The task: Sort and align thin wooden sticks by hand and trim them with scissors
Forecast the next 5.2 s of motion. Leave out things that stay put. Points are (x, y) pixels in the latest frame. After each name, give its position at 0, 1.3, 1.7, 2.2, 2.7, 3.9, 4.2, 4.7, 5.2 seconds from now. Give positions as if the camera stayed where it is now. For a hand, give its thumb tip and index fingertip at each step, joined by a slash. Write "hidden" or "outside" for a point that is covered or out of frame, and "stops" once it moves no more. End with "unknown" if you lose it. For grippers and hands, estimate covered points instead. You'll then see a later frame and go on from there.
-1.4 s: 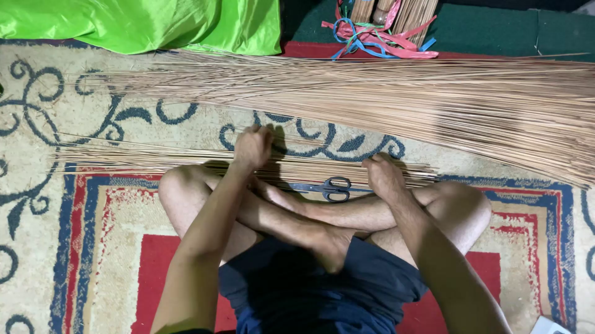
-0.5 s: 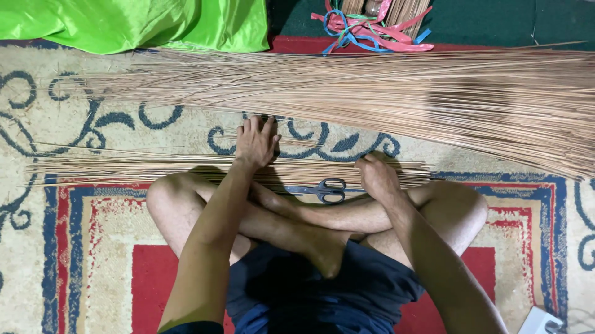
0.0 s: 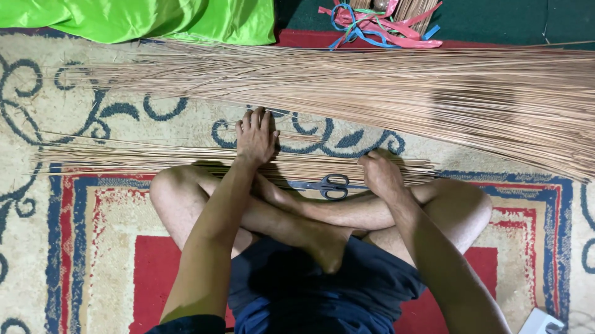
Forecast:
left hand: (277, 133)/(267, 113) (253, 126)/(257, 121) (254, 127)/(259, 125) (238, 138)/(243, 132) (278, 131)/(286, 117) (291, 137)/(291, 134) (285, 139)/(288, 130) (298, 137)/(300, 133) (290, 143)/(297, 134)

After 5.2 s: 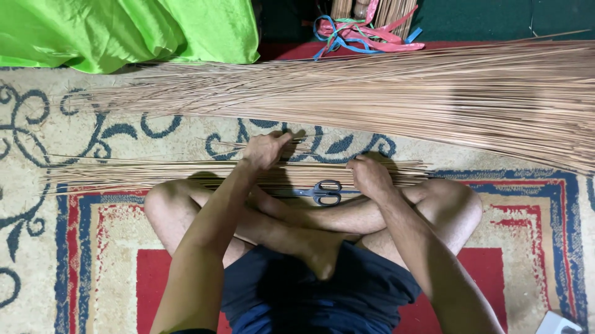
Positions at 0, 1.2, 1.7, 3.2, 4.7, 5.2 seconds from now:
left hand: (279, 150)/(286, 142) (280, 156)/(280, 145) (299, 144)/(290, 139) (262, 154)/(259, 135) (283, 171)/(281, 168) (298, 188)/(293, 180)

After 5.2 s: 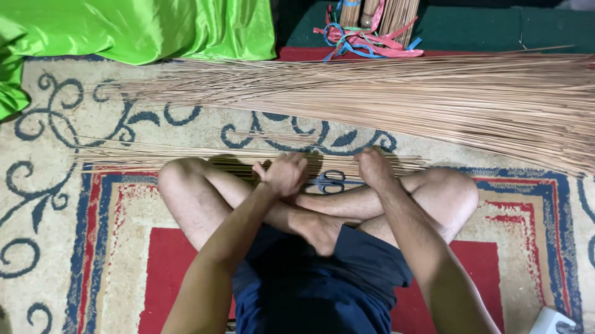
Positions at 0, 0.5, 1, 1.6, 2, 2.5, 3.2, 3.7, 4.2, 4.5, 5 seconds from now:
thin wooden stick: hidden hidden hidden (248, 147) (243, 144) (244, 134) (244, 128) (249, 123) (246, 123) (242, 125) (240, 124)
left hand: (306, 174)/(302, 167) (324, 183)/(305, 182) (322, 189)/(317, 188) (286, 157)/(283, 158) (279, 150)/(278, 151) (277, 144)/(276, 141) (280, 131)/(276, 132) (252, 103)/(250, 96) (251, 99)/(251, 92) (260, 87)/(259, 78) (273, 104)/(271, 96)
right hand: (360, 162)/(356, 163) (361, 164)/(352, 160) (353, 159)/(348, 158) (345, 160)/(342, 157) (346, 159)/(344, 153) (310, 144)/(308, 143) (306, 137)/(303, 136) (312, 128)/(315, 121) (319, 130)/(321, 123) (323, 135)/(326, 127) (326, 121)/(325, 115)

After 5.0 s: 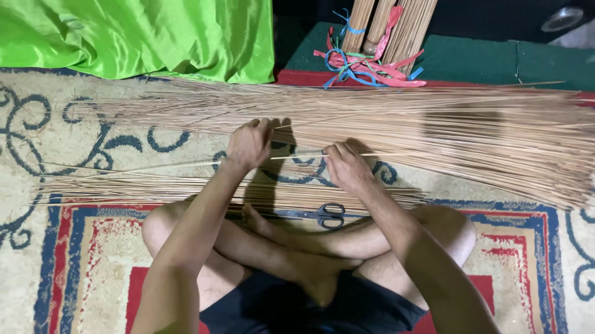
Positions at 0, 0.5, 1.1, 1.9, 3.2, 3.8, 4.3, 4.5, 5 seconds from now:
thin wooden stick: (232, 161) (234, 173) (244, 180) (233, 182) (237, 182) (231, 183) (228, 183) (230, 191) (232, 189)
long thin wooden stick: (288, 127) (283, 166) (304, 171) (296, 176) (289, 176) (257, 180) (243, 182) (245, 189) (247, 186)
left hand: (269, 140)/(267, 130) (233, 166)/(234, 168) (289, 181)/(293, 181) (276, 184)/(276, 187) (242, 181)/(245, 181) (312, 182)/(316, 179) (316, 186)/(318, 184) (331, 194)/(333, 194) (334, 191)/(337, 190)
right hand: (326, 161)/(324, 153) (342, 166)/(346, 164) (329, 175)/(334, 173) (341, 175)/(345, 173) (359, 175)/(356, 173) (357, 183)/(355, 180) (433, 153)/(397, 147) (429, 155)/(381, 147) (351, 193)/(349, 186)

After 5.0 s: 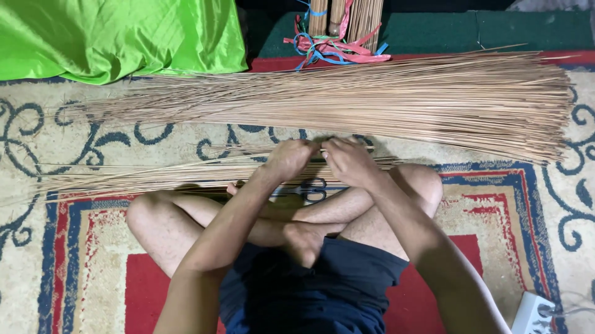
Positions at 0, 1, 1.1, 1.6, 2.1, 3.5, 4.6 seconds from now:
thin wooden stick: (214, 161) (212, 156) (210, 155) (217, 148) (218, 154) hidden hidden
long thin wooden stick: (228, 159) (291, 148) (298, 149) (310, 148) (318, 153) (352, 162) (377, 160)
left hand: (309, 156)/(313, 156) (270, 152)/(273, 156) (282, 154)/(286, 155) (286, 153)/(289, 153) (301, 158)/(305, 156) (297, 165)/(297, 153) (258, 150)/(264, 140)
right hand: (326, 157)/(323, 151) (363, 152)/(363, 151) (345, 155)/(343, 154) (342, 155)/(340, 155) (332, 159)/(333, 159) (311, 164)/(310, 163) (319, 195)/(322, 186)

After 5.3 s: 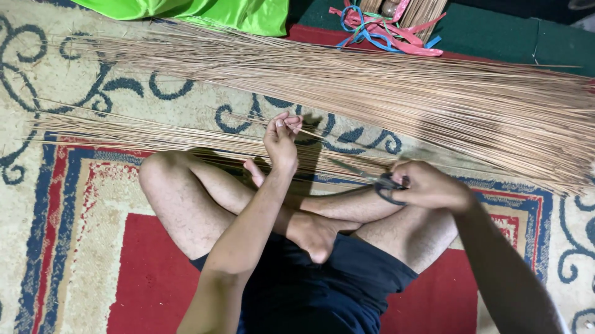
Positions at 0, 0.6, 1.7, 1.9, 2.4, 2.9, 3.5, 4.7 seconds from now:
dark-handled scissors: (377, 180) (335, 143) (317, 137) (310, 132) (330, 141) (320, 187) stops
long thin wooden stick: (400, 167) (401, 164) (405, 168) (411, 168) (419, 187) (425, 195) (423, 194) (332, 149)
left hand: (277, 122)/(285, 113) (296, 135)/(303, 127) (303, 140)/(312, 134) (304, 135)/(313, 134) (288, 154)/(297, 147) (274, 171)/(284, 164) (268, 162)/(276, 156) (283, 146)/(286, 147)
right hand: (393, 198)/(400, 192) (344, 165)/(362, 154) (330, 152)/(337, 142) (326, 145)/(329, 139) (343, 152)/(346, 136) (321, 195)/(330, 188) (328, 180)/(340, 174) (345, 156)/(341, 153)

